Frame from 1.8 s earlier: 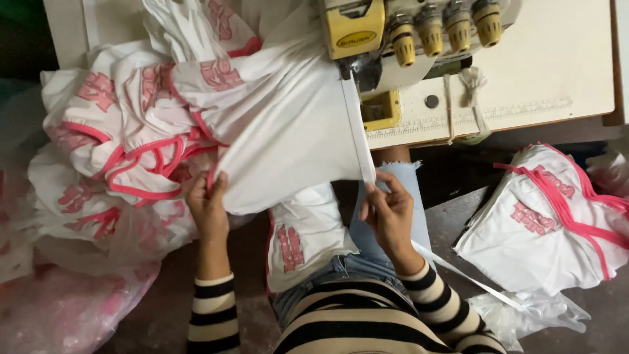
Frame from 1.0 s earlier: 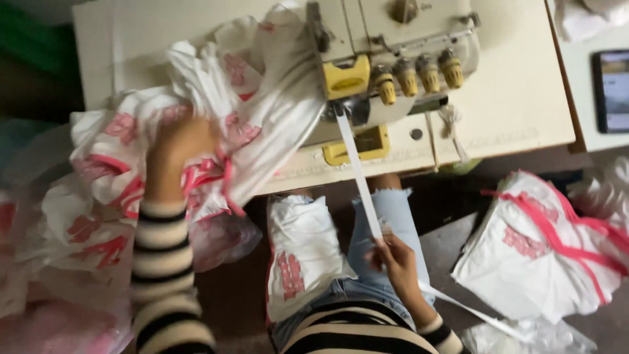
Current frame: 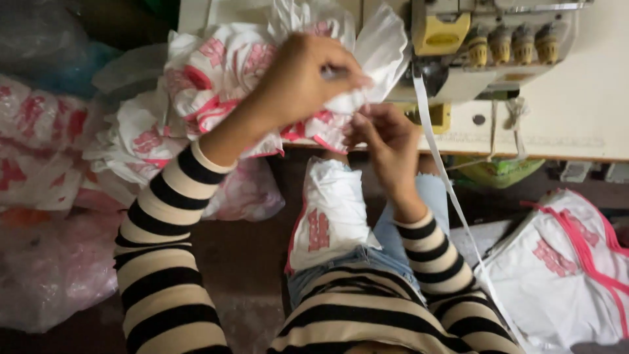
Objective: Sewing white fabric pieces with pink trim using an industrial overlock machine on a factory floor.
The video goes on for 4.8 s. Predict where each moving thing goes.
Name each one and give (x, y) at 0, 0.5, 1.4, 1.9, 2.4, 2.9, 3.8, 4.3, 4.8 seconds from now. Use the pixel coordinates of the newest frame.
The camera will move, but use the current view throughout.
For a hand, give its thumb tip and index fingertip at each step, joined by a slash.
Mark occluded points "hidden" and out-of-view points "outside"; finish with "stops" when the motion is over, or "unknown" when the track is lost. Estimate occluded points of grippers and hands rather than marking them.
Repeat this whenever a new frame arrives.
white garment piece with pink trim: (349, 79) (334, 92) (343, 104) (358, 92) (379, 102) (399, 91) (385, 99) (373, 118) (354, 126)
thin pink thread: hidden hidden (333, 138) (395, 124) (465, 172) hidden hidden hidden hidden
left hand: (371, 81)/(363, 86) (308, 142)/(303, 146) (305, 124)/(302, 140) (363, 139)/(354, 142) (446, 175)/(447, 173) (443, 138)/(431, 140) (417, 172)/(413, 168) (394, 192)/(402, 195) (362, 199)/(356, 200)
right hand: (356, 119)/(361, 115) (363, 186)/(362, 184) (346, 142)/(343, 142) (460, 109)/(447, 123) (495, 172)/(486, 174) outside outside outside unknown

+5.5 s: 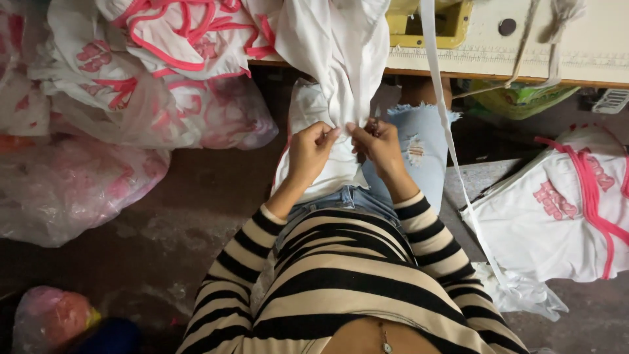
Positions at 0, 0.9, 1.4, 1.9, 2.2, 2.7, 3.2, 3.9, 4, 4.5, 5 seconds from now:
white garment piece with pink trim: (334, 54) (335, 61) (330, 72) (327, 73) (327, 74) (325, 74) (325, 72) (359, 13) stops
small thread snips: (371, 128) (382, 136) (380, 168) (342, 164) (339, 164) (343, 172) (338, 167) (429, 168) (513, 168) outside hidden
left hand: (338, 131)/(334, 136) (344, 138)/(348, 143) (323, 151)/(323, 163) (320, 156)/(318, 162) (324, 156)/(320, 163) (320, 159)/(317, 165) (313, 160)/(314, 167) (225, 211)/(230, 202) (202, 203)/(208, 194) (540, 160)/(538, 158) outside
right hand: (349, 124)/(359, 138) (362, 133)/(367, 137) (385, 141)/(359, 153) (344, 151)/(336, 166) (338, 152)/(339, 166) (340, 164)/(340, 172) (329, 156)/(332, 164) (421, 177)/(418, 167) (508, 183)/(511, 161) outside outside

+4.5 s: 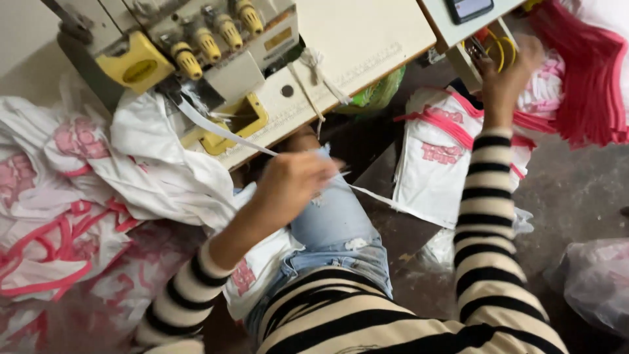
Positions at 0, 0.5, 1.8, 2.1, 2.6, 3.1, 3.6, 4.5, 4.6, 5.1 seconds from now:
white garment piece with pink trim: (157, 162) (157, 162) (92, 146) (107, 177) stops
white garment piece with pink trim: (258, 264) (258, 264) (258, 264) (258, 264) (269, 240) (249, 239) (144, 271) (167, 198) (157, 188) (190, 174)
white elastic strip: (251, 146) (251, 146) (251, 146) (251, 146) (251, 146) (251, 146) (251, 146) (193, 126) (208, 157) (249, 169)
small table drawer: (486, 54) (469, 42) hidden hidden hidden hidden hidden hidden hidden hidden
thin pink thread: hidden (395, 21) hidden hidden hidden (261, 97) stops
left hand: (332, 178)/(328, 179) (371, 33)/(388, 16) (122, 197)/(81, 169) (11, 228)/outside (251, 182)/(250, 180) (244, 175)/(241, 172) outside (179, 135)/(175, 123) (178, 132)/(173, 119) (172, 217)/(166, 231)
right hand: (486, 62)/(508, 45) (503, 34)/(491, 33) (261, 153)/(248, 134) (294, 170)/(288, 158) (281, 213)/(273, 208) (262, 201)/(257, 183) (250, 270)/(259, 262) (212, 133)/(215, 145) (229, 179)/(226, 190) (276, 227)/(276, 227)

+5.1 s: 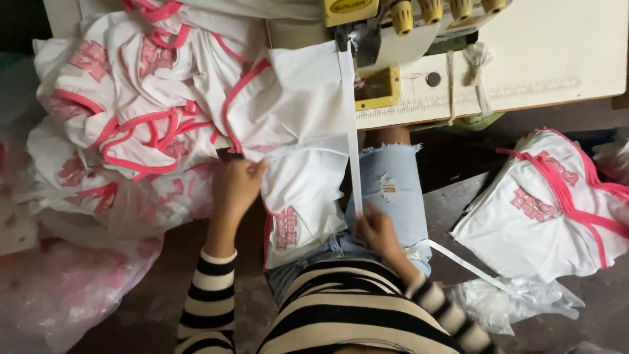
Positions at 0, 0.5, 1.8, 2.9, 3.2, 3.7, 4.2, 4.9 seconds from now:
white garment piece with pink trim: (295, 123) (301, 141) (271, 86) (256, 86) (229, 51) (218, 46) (229, 98) (229, 98)
white garment piece with pink trim: (303, 224) (303, 224) (303, 224) (303, 224) (303, 224) (303, 224) (303, 224) (294, 206)
white elastic strip: (353, 143) (361, 150) (363, 131) (353, 98) (350, 86) (377, 122) (366, 150) (374, 132)
left hand: (270, 158)/(255, 168) (244, 203)/(244, 209) (260, 168)/(251, 156) (183, 106)/(179, 115) (141, 35)/(135, 61) (132, 45)/(42, 27) (248, 123)/(228, 106) (300, 150)/(295, 152)
right hand: (356, 210)/(354, 209) (366, 222)/(363, 231) (373, 182)/(382, 165) (356, 123)/(349, 118) (355, 114)/(342, 111) (404, 195)/(398, 196) (392, 219)/(377, 221) (318, 239)/(306, 226)

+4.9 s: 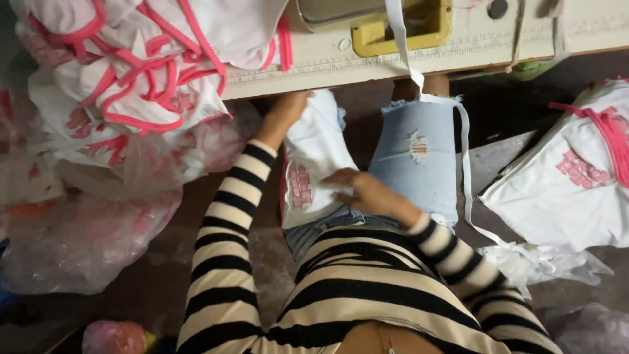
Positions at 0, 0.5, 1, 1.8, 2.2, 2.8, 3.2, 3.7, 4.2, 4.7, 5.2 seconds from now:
white garment piece with pink trim: (314, 162) (313, 164) (213, 141) (314, 87) (322, 82) (319, 76) (307, 57) (264, 2) (284, 7) (315, 59) (290, 28)
white elastic strip: (417, 79) (417, 79) (417, 79) outside (396, 83) (388, 94) (397, 76) (388, 14) (390, 72) (395, 86) (395, 48)
left hand: (320, 98)/(314, 100) (334, 83)/(331, 81) (88, 76)/(66, 77) (378, 12)/outside (362, 15)/outside (275, 144)/(270, 145) (217, 112)/(210, 119) outside (279, 108)/(265, 95) (268, 150)/(268, 151) (210, 76)/(208, 84)
right hand: (339, 198)/(326, 184) (347, 188)/(340, 176) (328, 197)/(327, 187) outside/(451, 9) (402, 160)/(392, 156) (395, 178)/(388, 188) (402, 165)/(396, 145) (395, 52)/(394, 32) (397, 144)/(410, 120) (396, 177)/(393, 168) (398, 98)/(398, 78)

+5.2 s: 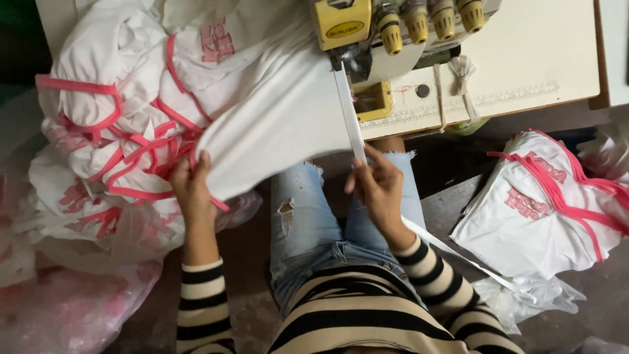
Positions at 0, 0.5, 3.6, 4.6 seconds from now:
white garment piece with pink trim: (270, 113) (228, 72) (220, 76) (220, 76)
white elastic strip: (352, 123) (346, 110) (381, 121) (381, 121)
left hand: (206, 152)/(204, 158) (163, 78)/(166, 85) (81, 176)/(56, 181) (421, 199)/(425, 197)
right hand: (357, 160)/(356, 145) (350, 137)/(344, 135) (458, 220)/(470, 213) (535, 191)/(547, 181)

